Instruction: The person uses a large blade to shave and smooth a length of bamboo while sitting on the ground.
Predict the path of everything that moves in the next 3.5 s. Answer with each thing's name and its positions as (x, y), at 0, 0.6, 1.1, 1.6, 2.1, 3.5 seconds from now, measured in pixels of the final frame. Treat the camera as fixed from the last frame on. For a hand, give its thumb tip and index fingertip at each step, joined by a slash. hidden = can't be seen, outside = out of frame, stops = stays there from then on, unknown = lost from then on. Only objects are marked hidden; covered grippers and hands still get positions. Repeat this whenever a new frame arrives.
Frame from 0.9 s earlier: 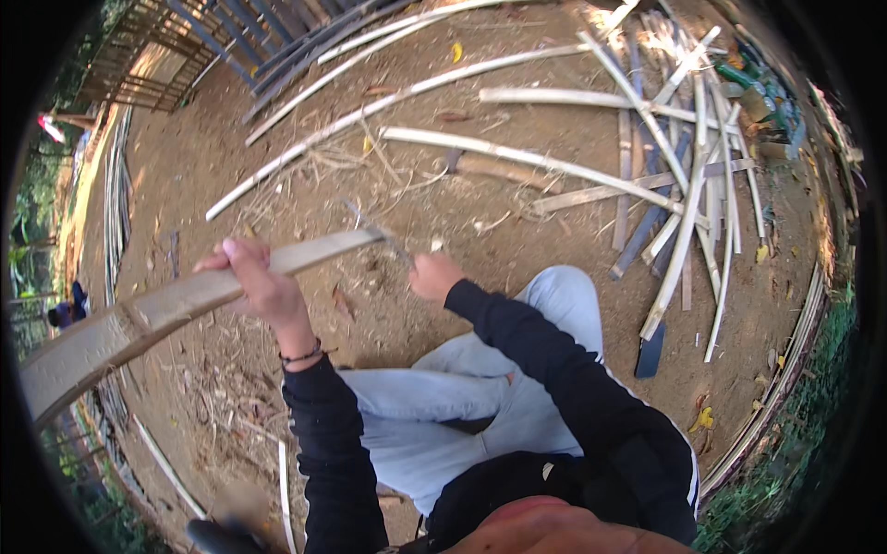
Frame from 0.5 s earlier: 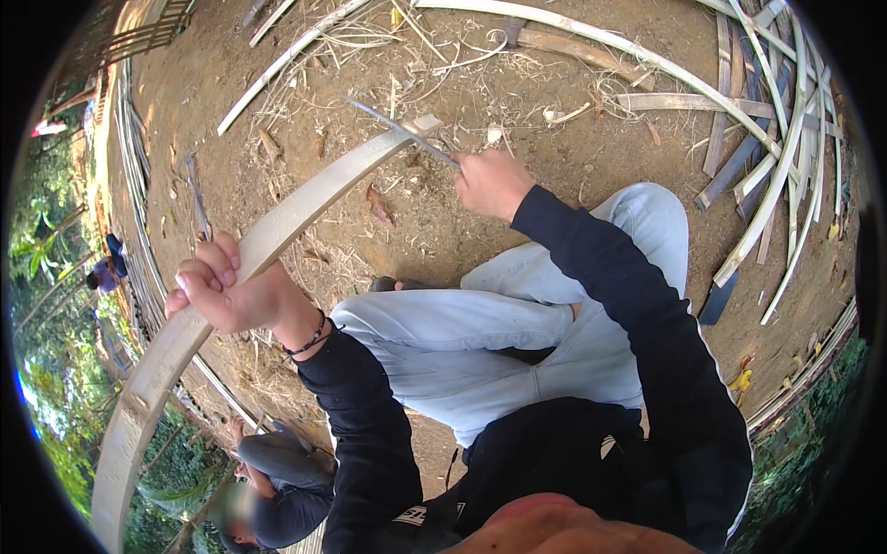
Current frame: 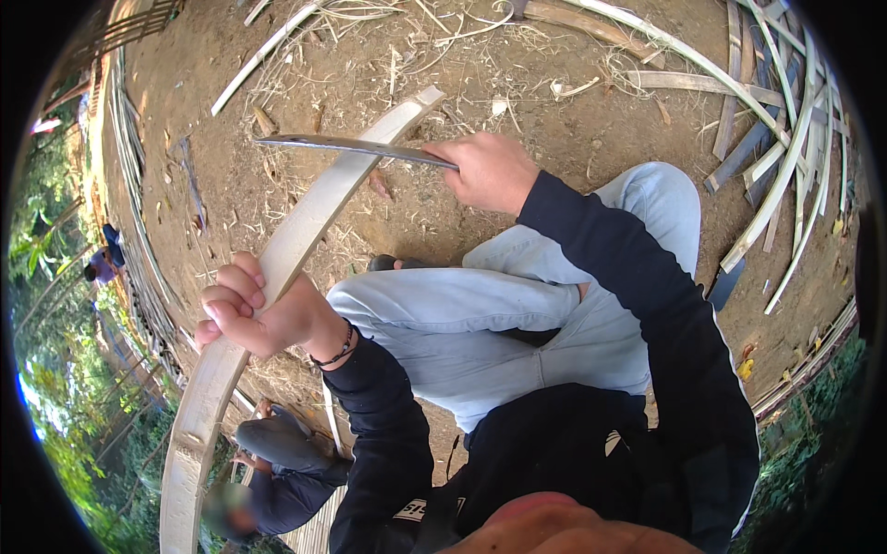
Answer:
wide pale bamboo strip: (233, 339) (247, 356) (259, 370) (253, 358) (262, 366) (316, 236)
large steel blade with wooden handle: (377, 150) (352, 197) (387, 157) (427, 115) (393, 144) (400, 242)
left hand: (212, 292)/(220, 323) (224, 304)/(233, 334) (238, 303)/(242, 337) (231, 302)/(236, 335) (235, 316)/(243, 345) (277, 288)/(283, 249)
right hand: (453, 171)/(433, 151) (458, 200)/(427, 177) (471, 188)/(445, 163) (472, 168)/(456, 152) (465, 166)/(457, 158) (711, 109)/(702, 82)

